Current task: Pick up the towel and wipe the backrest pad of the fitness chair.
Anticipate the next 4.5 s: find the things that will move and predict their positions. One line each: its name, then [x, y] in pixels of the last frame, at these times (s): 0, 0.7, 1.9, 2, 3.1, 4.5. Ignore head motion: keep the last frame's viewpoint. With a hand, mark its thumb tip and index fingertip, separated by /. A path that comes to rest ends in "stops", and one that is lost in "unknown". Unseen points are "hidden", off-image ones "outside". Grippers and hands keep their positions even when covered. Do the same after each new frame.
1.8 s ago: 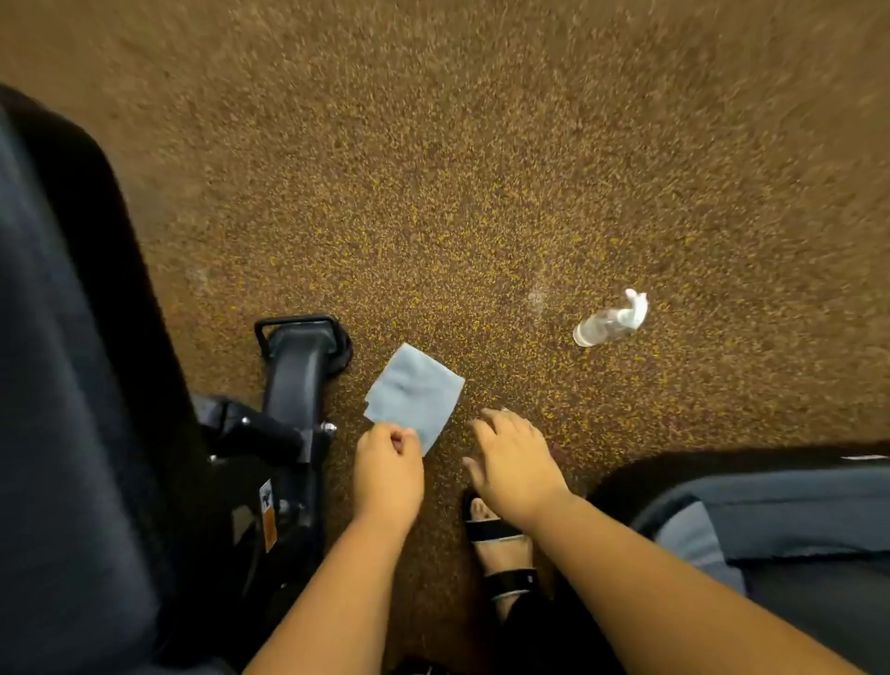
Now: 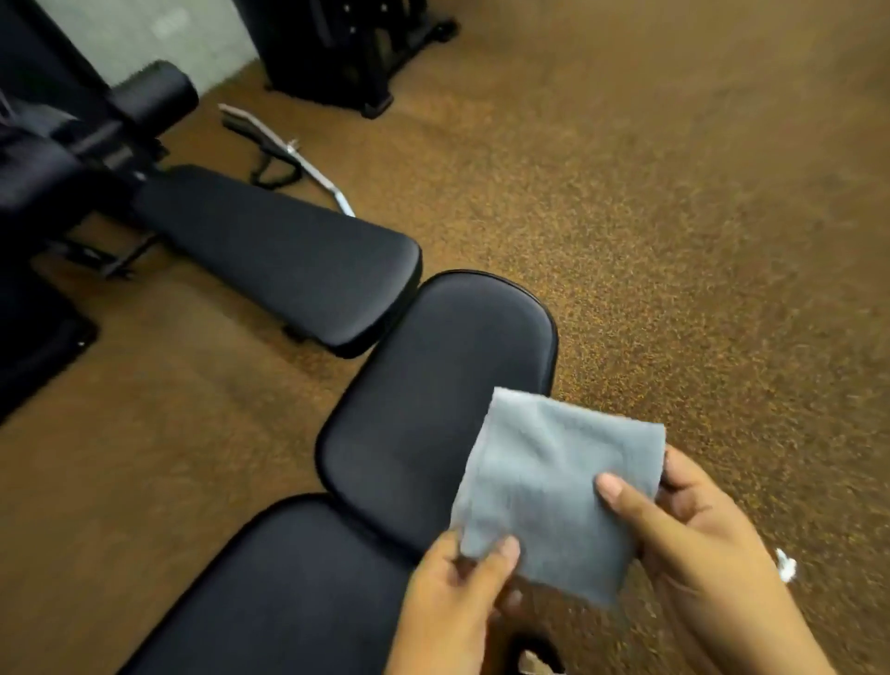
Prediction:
light blue-grey towel: [556, 490] [519, 344] [479, 312] [451, 338] [418, 323] [426, 305]
left hand: [540, 552]/[521, 533] [348, 455]/[326, 449] [352, 451]/[318, 429] stops
right hand: [598, 479]/[587, 443] [482, 373]/[486, 332] [437, 313]/[444, 279] [406, 352]/[417, 306] [379, 331]/[397, 329] [381, 316]/[408, 310]

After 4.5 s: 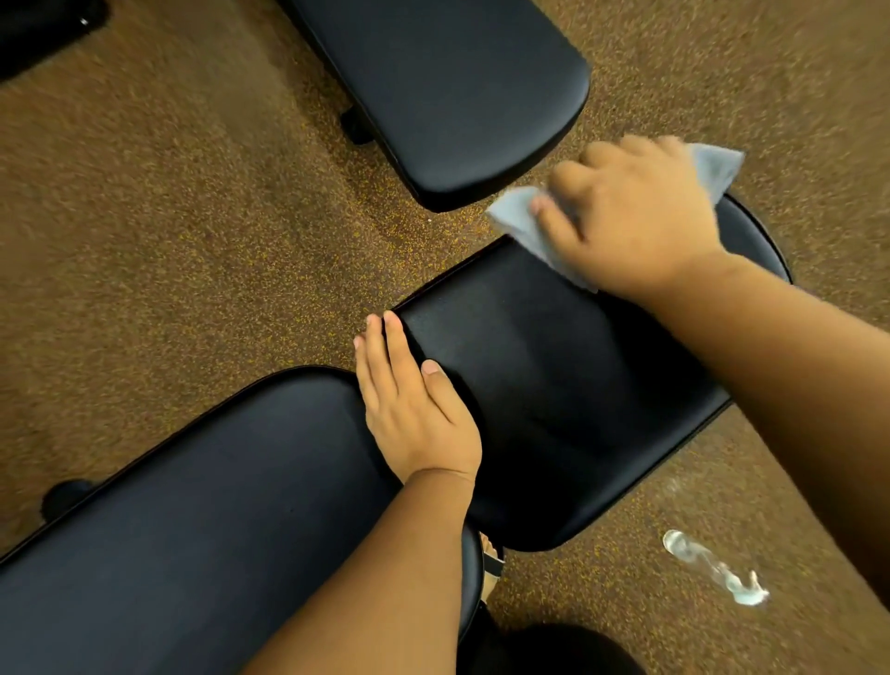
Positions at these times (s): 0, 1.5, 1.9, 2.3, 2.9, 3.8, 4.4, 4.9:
light blue-grey towel: [615, 209] [658, 325] [676, 214] [736, 288] [749, 338] [749, 274] [756, 310] [641, 433]
left hand: [419, 362]/[386, 315] [424, 362]/[387, 316] [590, 280]/[576, 224] [625, 233]/[606, 172] stops
right hand: [541, 195]/[577, 199] [604, 337]/[624, 270] [693, 197]/[718, 150] [751, 282]/[788, 240] [751, 335]/[799, 298] [776, 256]/[753, 249] [801, 294]/[777, 281] [664, 419]/[711, 405]

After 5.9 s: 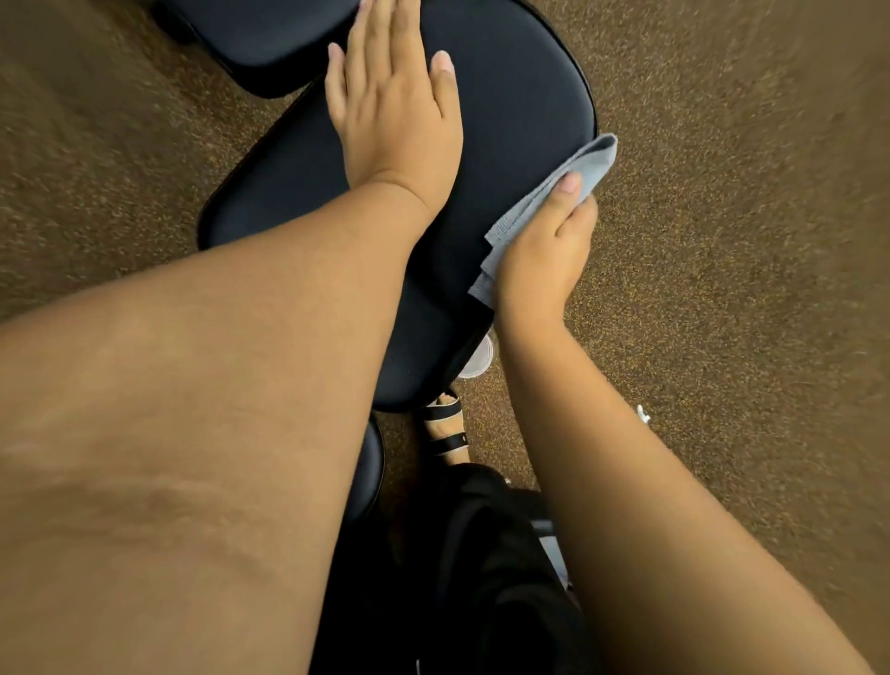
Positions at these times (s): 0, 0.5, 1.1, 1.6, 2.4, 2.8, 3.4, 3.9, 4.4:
light blue-grey towel: [542, 209] [457, 332] [415, 380] [485, 272] [371, 326] [395, 249] [318, 283] [315, 280] [397, 365]
left hand: [426, 58]/outside [433, 67]/[401, 1] [246, 216]/[211, 166] [257, 327]/[224, 300] [260, 340]/[252, 325] [260, 341]/[251, 324] [260, 343]/[255, 324] [261, 344]/[257, 326] [229, 336]/[254, 323]
right hand: [574, 181]/[557, 183] [486, 307]/[487, 291] [437, 359]/[465, 340] [453, 276]/[519, 234] [335, 363]/[310, 301] [348, 273]/[342, 202] [286, 321]/[254, 262] [283, 317]/[246, 265] [385, 413]/[330, 380]

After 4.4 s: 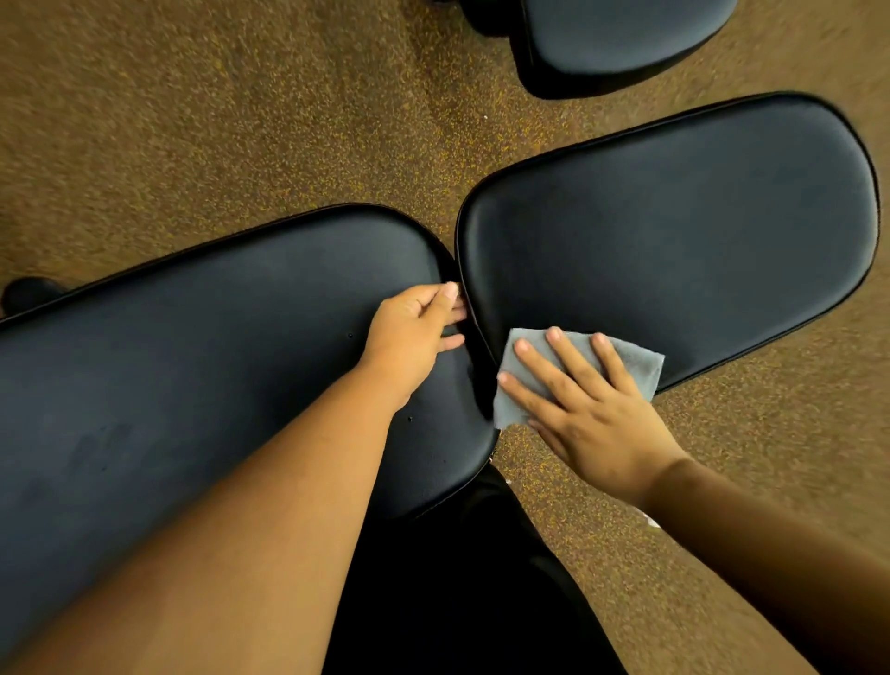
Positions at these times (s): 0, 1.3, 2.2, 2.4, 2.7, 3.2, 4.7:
light blue-grey towel: [576, 383] [548, 226] [523, 186] [626, 162] [562, 183] [637, 145] [589, 122]
left hand: [449, 287]/[463, 285] [436, 332]/[405, 237] [449, 356]/[406, 244] [449, 358]/[407, 245] [449, 355]/[407, 241] [520, 240]/[466, 209] [463, 217]/[442, 183]
right hand: [538, 416]/[510, 365] [505, 259]/[492, 197] [471, 208]/[487, 186] [574, 148]/[603, 129] [511, 194]/[528, 164] [579, 129]/[603, 136] [624, 84]/[585, 113]

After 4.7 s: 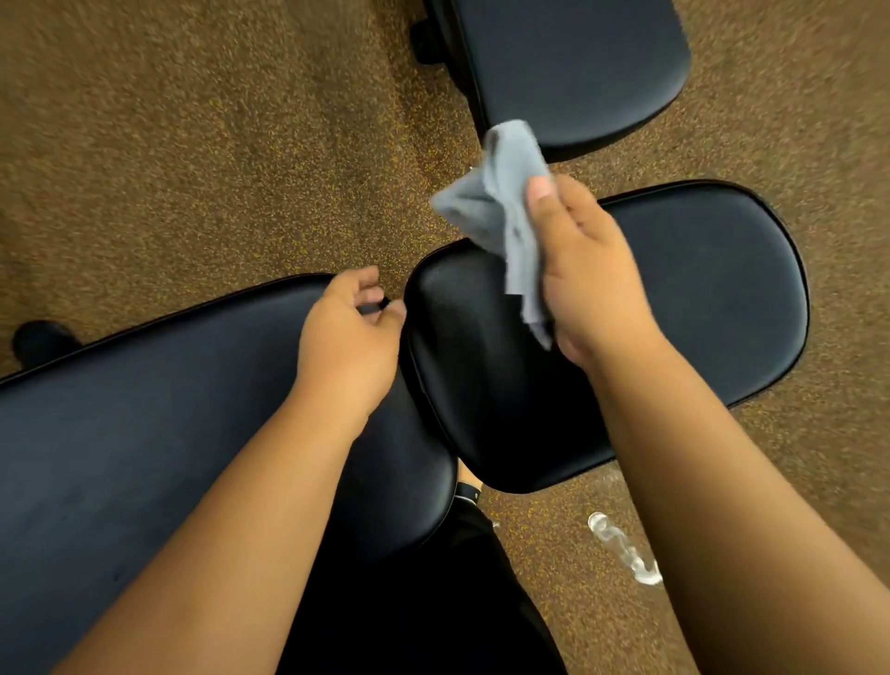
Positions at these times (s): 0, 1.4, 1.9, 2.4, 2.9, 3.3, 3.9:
light blue-grey towel: [503, 216] [687, 306] [677, 351] [582, 372] [605, 350] [594, 346] [512, 322]
left hand: [399, 295]/[382, 261] [525, 302]/[566, 279] [542, 275]/[551, 272] [479, 373]/[495, 363] [526, 269]/[520, 255] [535, 385]/[551, 349] [376, 341]/[398, 324]
right hand: [530, 185]/[500, 207] [809, 339]/[840, 343] [846, 366]/[886, 348] [682, 452]/[667, 433] [706, 401]/[712, 420] [680, 391]/[707, 416] [525, 360]/[509, 318]

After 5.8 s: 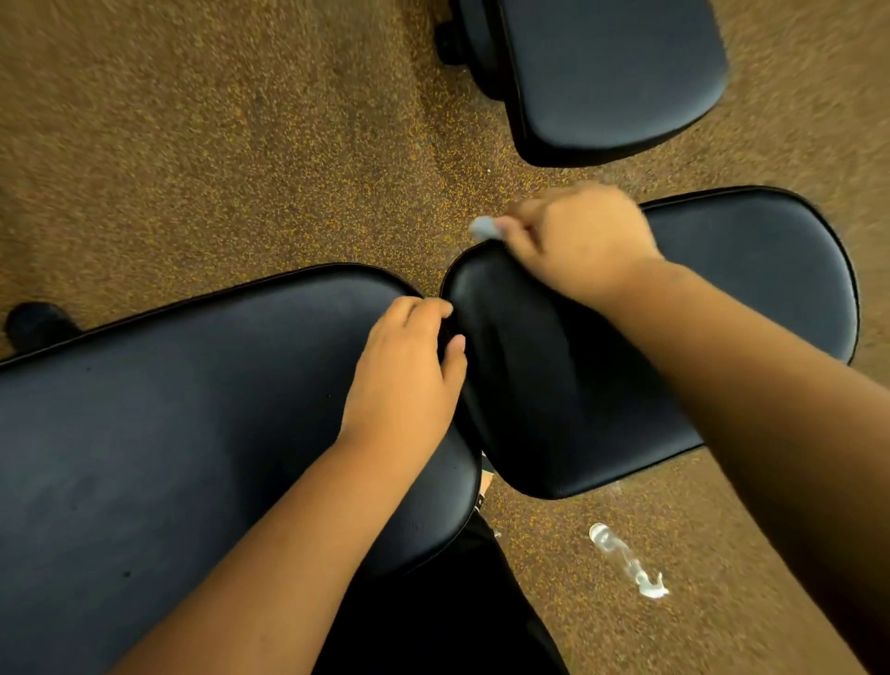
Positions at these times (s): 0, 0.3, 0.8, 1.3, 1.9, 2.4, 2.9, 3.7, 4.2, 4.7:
light blue-grey towel: [489, 227] [641, 187] [737, 176] [855, 236] [866, 330] [836, 389] [725, 449] [669, 411] [527, 400] [470, 274]
left hand: [457, 336]/[450, 308] [473, 303]/[457, 286] [557, 323]/[539, 278] [756, 326]/[756, 223] [775, 367]/[785, 259] [769, 366]/[780, 263] [706, 376]/[691, 306] [505, 443]/[469, 381] [459, 453]/[442, 400] [389, 464]/[367, 406]
right hand: [497, 218]/[519, 217] [673, 160]/[693, 170] [756, 192]/[764, 162] [869, 254]/[845, 237] [876, 351]/[872, 315] [822, 409]/[840, 376] [708, 452]/[710, 418] [616, 439]/[675, 412] [509, 437]/[505, 383] [461, 312]/[450, 260]

